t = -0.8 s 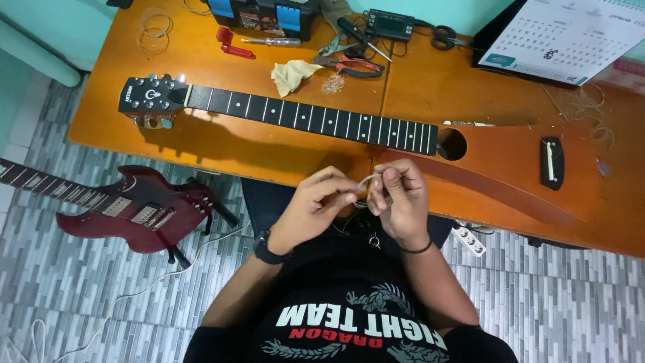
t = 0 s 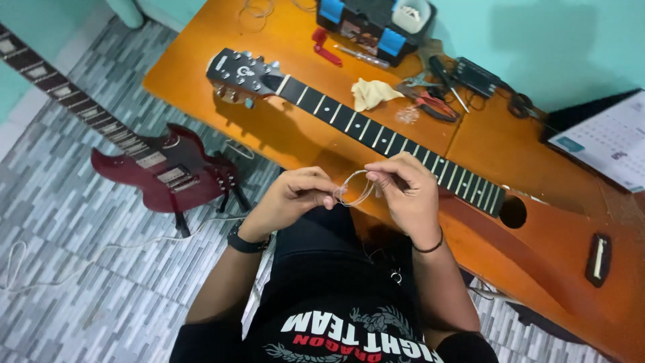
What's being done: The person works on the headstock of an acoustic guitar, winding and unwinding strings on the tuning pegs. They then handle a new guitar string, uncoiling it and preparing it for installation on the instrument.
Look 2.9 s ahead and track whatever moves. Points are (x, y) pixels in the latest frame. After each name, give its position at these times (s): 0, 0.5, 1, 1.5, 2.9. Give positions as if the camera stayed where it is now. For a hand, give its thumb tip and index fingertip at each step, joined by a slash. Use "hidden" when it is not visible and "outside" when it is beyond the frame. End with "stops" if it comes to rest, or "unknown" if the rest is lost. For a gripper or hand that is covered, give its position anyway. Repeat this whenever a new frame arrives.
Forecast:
coiled guitar string: (355, 188) (345, 184) (374, 186) (385, 186) (357, 181)
left hand: (339, 204)/(344, 198) (327, 194)/(324, 195) (352, 201)/(351, 203) (359, 202)/(355, 208) (345, 188)/(349, 182)
right hand: (370, 170)/(368, 166) (361, 164)/(366, 172) (407, 159)/(403, 167) (424, 165)/(415, 171) (385, 172)/(386, 175)

